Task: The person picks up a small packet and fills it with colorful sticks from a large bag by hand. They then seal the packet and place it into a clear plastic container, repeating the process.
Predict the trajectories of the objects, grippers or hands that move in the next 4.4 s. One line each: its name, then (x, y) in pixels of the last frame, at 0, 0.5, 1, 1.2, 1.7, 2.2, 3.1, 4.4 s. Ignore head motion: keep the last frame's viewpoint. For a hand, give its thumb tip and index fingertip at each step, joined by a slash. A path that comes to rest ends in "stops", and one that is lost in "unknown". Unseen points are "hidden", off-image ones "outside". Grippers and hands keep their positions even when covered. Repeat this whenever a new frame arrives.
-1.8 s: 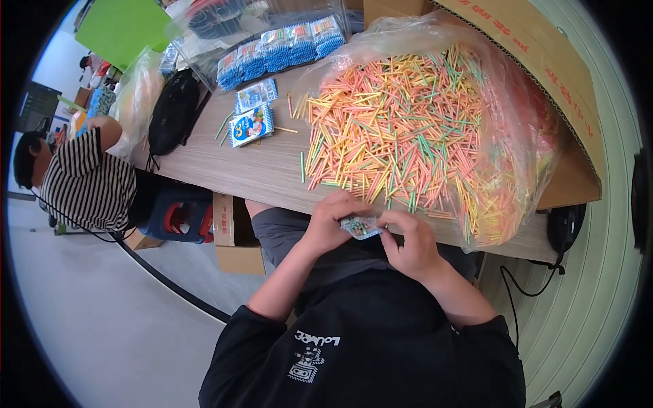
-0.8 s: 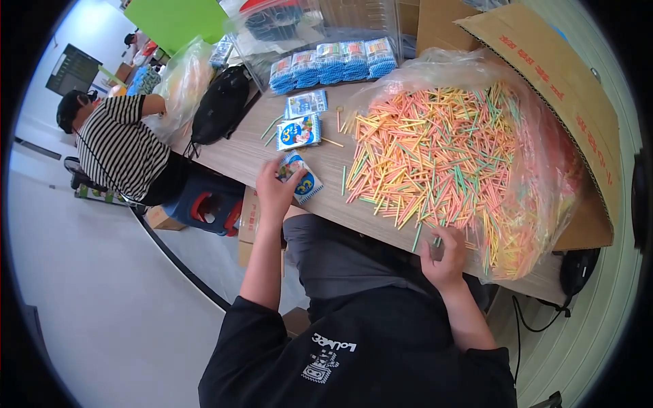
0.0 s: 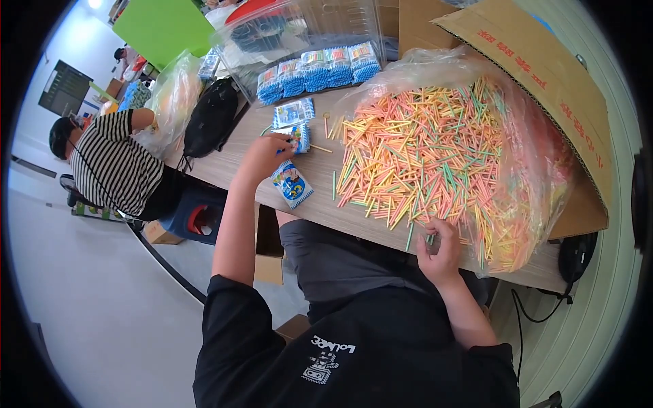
small blue candy packet: (292, 139) (293, 138) (410, 224) (410, 230) (410, 255) (410, 254) (396, 224) (432, 228)
left hand: (290, 154)/(292, 147) (288, 145)/(289, 140) (392, 237)/(393, 228) (395, 242)/(399, 235) (402, 252)/(411, 235) (403, 251)/(409, 242) (398, 222)/(399, 209) (439, 234)/(440, 222)
right hand: (421, 236)/(433, 219) (422, 235)/(435, 218) (419, 250)/(419, 241) (424, 252)/(427, 240) (405, 285)/(413, 270) (398, 285)/(407, 271) (455, 82)/(458, 77) (441, 156)/(443, 180)

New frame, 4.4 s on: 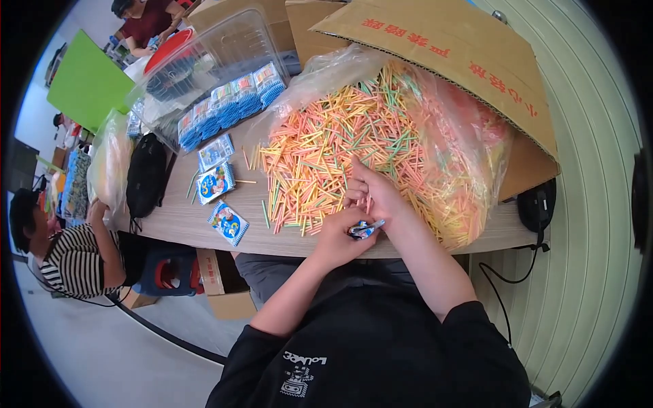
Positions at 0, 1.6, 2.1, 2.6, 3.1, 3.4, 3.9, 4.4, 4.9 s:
small blue candy packet: (362, 230) (319, 235) (318, 236) (319, 236) (319, 236) (324, 235) (328, 235) (324, 234) (319, 233)
bunch of colorful sticks: (365, 199) (386, 225) (387, 230) (387, 232) (390, 230) (357, 220) (343, 215) (337, 225) (320, 233)
left hand: (372, 232)/(370, 221) (327, 230)/(321, 223) (327, 231)/(321, 223) (327, 231)/(321, 223) (328, 231)/(322, 223) (333, 234)/(319, 211) (337, 236)/(318, 203) (338, 235)/(315, 203) (334, 235)/(315, 216)
right hand: (354, 156)/(362, 179) (354, 200)/(378, 220) (353, 205)/(376, 223) (355, 207)/(382, 226) (361, 209)/(373, 221) (340, 204)/(319, 197) (324, 198)/(306, 194) (321, 213)/(328, 237) (306, 245)/(307, 204)

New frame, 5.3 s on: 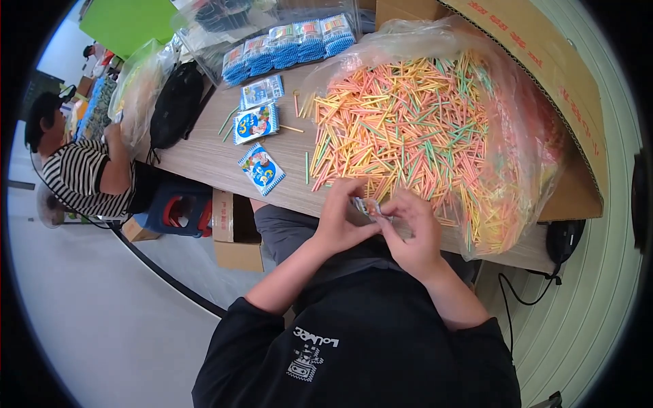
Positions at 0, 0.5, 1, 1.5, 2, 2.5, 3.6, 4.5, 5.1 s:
small blue candy packet: (367, 209) (377, 229) (380, 231) (383, 216) (260, 172) stops
small blue candy packet: (256, 122) (256, 122) (256, 122) (256, 122) (256, 122) (261, 121) (380, 210) (389, 247) (385, 251)
left hand: (378, 216)/(368, 186) (375, 234)/(379, 219) (381, 237)/(387, 219) (376, 219)/(383, 215) (250, 159)/(246, 158) (260, 132)/(253, 116) (369, 221)/(372, 210) (391, 257)/(400, 234) (390, 257)/(401, 239)
right hand: (379, 222)/(395, 189) (395, 234)/(404, 214) (396, 234)/(404, 214) (399, 219)/(410, 201) (402, 218)/(412, 208) (404, 214)/(413, 201) (403, 235)/(408, 226) (390, 274)/(395, 262) (380, 282)/(389, 270)

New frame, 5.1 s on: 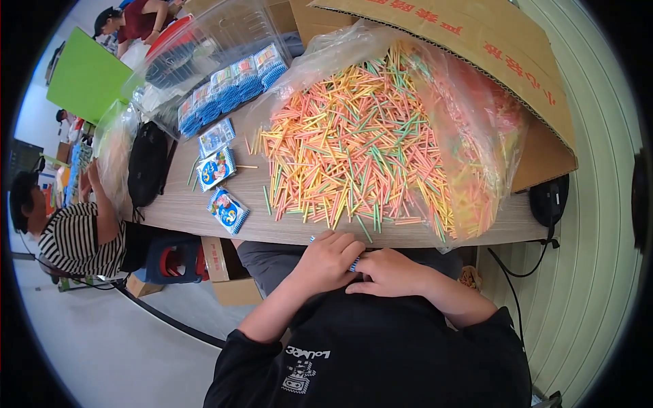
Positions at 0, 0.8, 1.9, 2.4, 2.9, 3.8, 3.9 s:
small blue candy packet: (350, 262) (355, 253) (333, 234) (334, 235) (336, 232) (347, 219) (347, 220)
bunch of colorful sticks: hidden hidden hidden hidden (417, 78) (394, 225) (391, 228)
left hand: (356, 267)/(359, 249) (349, 257)/(357, 240) (338, 230)/(334, 222) (341, 229)/(335, 222) (339, 231)/(335, 223) (361, 221)/(357, 210) (359, 220)/(357, 210)
right hand: (349, 293)/(358, 279) (352, 286)/(363, 272) (353, 47)/(357, 29) (369, 65)/(378, 49) (395, 70)/(397, 79) (350, 224)/(379, 225) (350, 223)/(382, 224)

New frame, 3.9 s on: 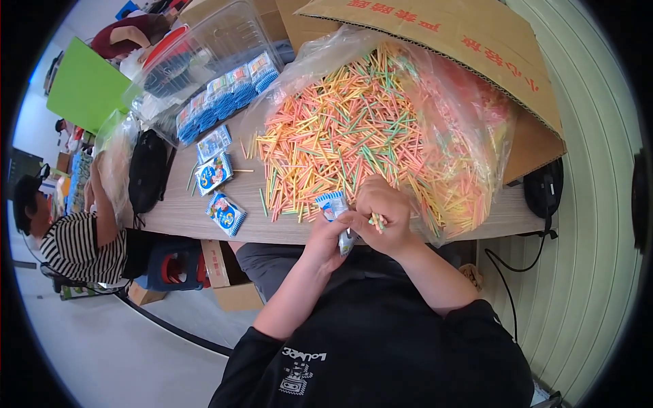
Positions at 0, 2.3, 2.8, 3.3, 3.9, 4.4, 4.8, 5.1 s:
small blue candy packet: (337, 216) (315, 227) (314, 228) (315, 227) (320, 226) (342, 227) (346, 228) (348, 229)
bunch of colorful sticks: (377, 220) (383, 219) (383, 221) (383, 222) (386, 213) (364, 210) stops
left hand: (349, 217)/(347, 208) (323, 222)/(317, 219) (323, 222)/(317, 220) (323, 222)/(317, 220) (326, 223)/(316, 214) (347, 229)/(333, 202) (349, 235)/(336, 201) (350, 238)/(341, 202)
right hand: (337, 217)/(369, 218) (352, 192)/(369, 208) (351, 194)/(369, 209) (352, 195)/(369, 208) (353, 196)/(356, 214) (341, 200)/(337, 231) (344, 200)/(327, 230) (344, 195)/(323, 218)

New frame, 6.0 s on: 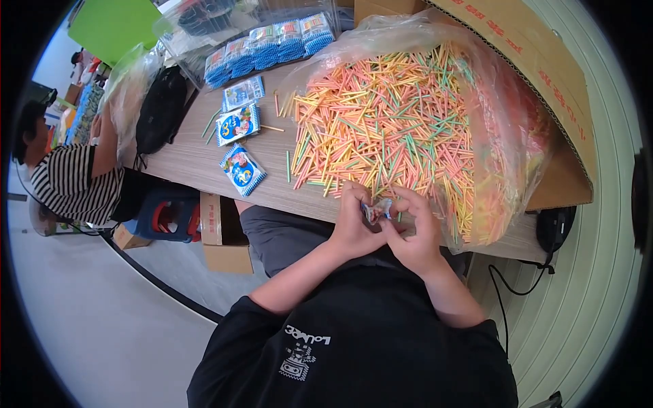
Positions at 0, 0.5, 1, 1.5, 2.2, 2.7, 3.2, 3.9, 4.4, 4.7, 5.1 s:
small blue candy packet: (375, 211) (373, 223) (366, 217) (361, 220) (263, 174) (241, 167) (249, 177) (245, 174) (246, 165) (246, 166) (219, 92)
left hand: (393, 216)/(367, 202) (375, 228)/(380, 211) (368, 223)/(375, 207) (367, 222)/(375, 206) (256, 159)/(259, 158) (231, 155)/(218, 149) (248, 181)/(230, 158) (248, 186)/(236, 156) (249, 177)/(241, 151) (244, 176)/(238, 157) (220, 105)/(215, 85)
right hand: (379, 226)/(393, 193) (390, 226)/(397, 205) (385, 222)/(390, 201) (381, 218)/(386, 199) stops

